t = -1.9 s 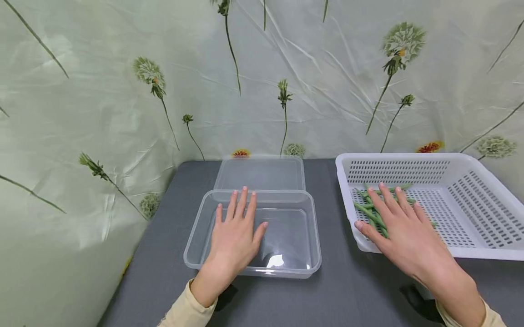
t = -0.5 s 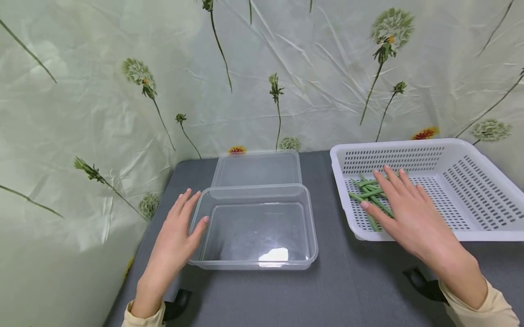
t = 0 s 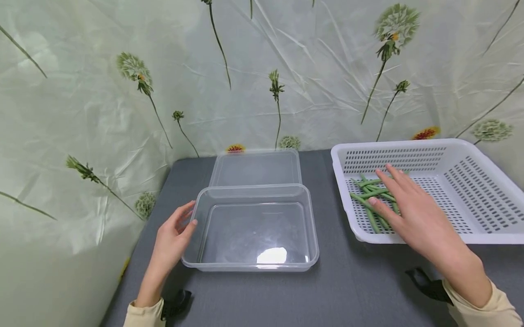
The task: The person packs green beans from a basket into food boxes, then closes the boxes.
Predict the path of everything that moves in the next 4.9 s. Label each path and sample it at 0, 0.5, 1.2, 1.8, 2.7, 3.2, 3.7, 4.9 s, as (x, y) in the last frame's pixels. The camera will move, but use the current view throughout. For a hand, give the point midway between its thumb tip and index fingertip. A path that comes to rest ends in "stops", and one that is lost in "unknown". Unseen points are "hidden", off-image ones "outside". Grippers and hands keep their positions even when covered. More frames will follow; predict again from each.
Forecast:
green bean: (373, 183) (373, 183) (373, 183) (373, 183) (379, 180) (382, 177) (389, 173) (379, 180)
right hand: (374, 186) (377, 183) (397, 181) (384, 174) (375, 181) (376, 180) (382, 173) (376, 176)

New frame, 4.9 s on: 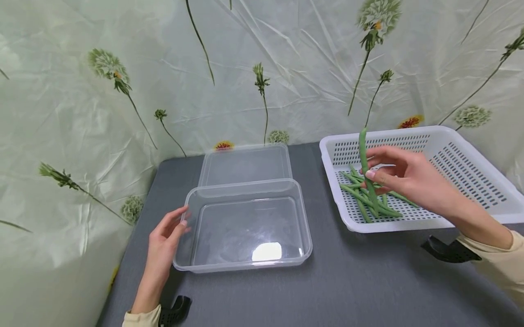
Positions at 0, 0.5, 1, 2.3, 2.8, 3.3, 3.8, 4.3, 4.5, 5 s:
green bean: (367, 173) (328, 182) (284, 203) (263, 231) stops
right hand: (364, 168) (324, 178) (278, 200) (298, 212) (360, 187) (370, 175) (364, 176) (365, 184) (366, 183) (370, 179)

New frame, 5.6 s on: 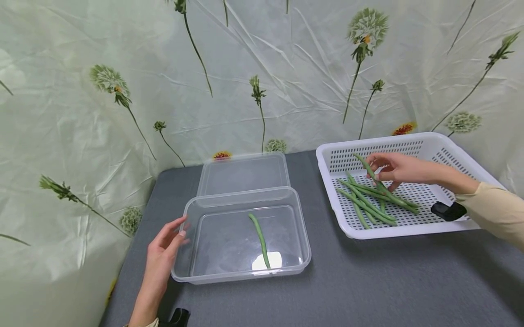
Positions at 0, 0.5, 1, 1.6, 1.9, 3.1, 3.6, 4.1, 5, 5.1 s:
green bean: (376, 179) (371, 174) (362, 180) (326, 191) (301, 196) (271, 237) (266, 237) stops
right hand: (370, 174) (368, 167) (357, 172) (323, 182) (297, 193) (261, 223) (263, 231) (295, 226) (364, 179) (367, 177)

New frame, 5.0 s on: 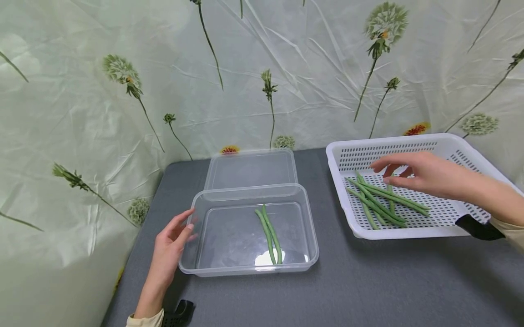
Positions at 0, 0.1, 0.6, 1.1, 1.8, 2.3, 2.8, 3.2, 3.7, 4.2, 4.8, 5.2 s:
green bean: (393, 196) (393, 196) (393, 196) (391, 196) (393, 194) (392, 191) (391, 181) (382, 185) (352, 197) (308, 208) (286, 225) (281, 231)
right hand: (377, 179) (379, 177) (383, 181) (382, 192) (383, 187) (378, 180) (381, 168) (372, 172) (346, 182) (302, 203) (275, 218) (277, 219)

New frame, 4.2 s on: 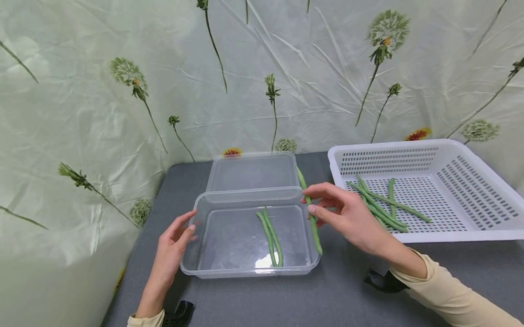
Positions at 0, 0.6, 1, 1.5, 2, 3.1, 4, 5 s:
green bean: (310, 210) (288, 227) (284, 233) stops
green bean: (395, 203) (395, 203) (395, 203) (395, 203) (395, 203) (395, 203) (390, 194) (382, 176)
right hand: (304, 205) (277, 220) (279, 221) (315, 216) (375, 187) (376, 194) (373, 177) (375, 160)

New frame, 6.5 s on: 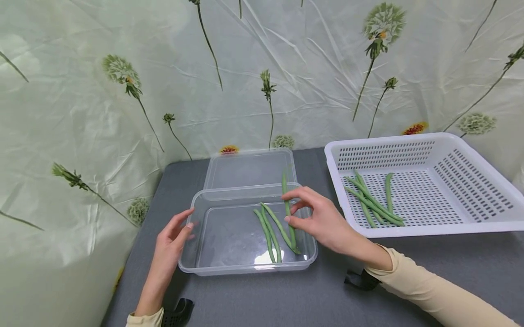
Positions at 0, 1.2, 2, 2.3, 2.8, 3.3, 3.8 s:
green bean: (288, 211) (279, 234) stops
right hand: (282, 212) (280, 220) (370, 179) (386, 169) (389, 171) (388, 175) (385, 174)

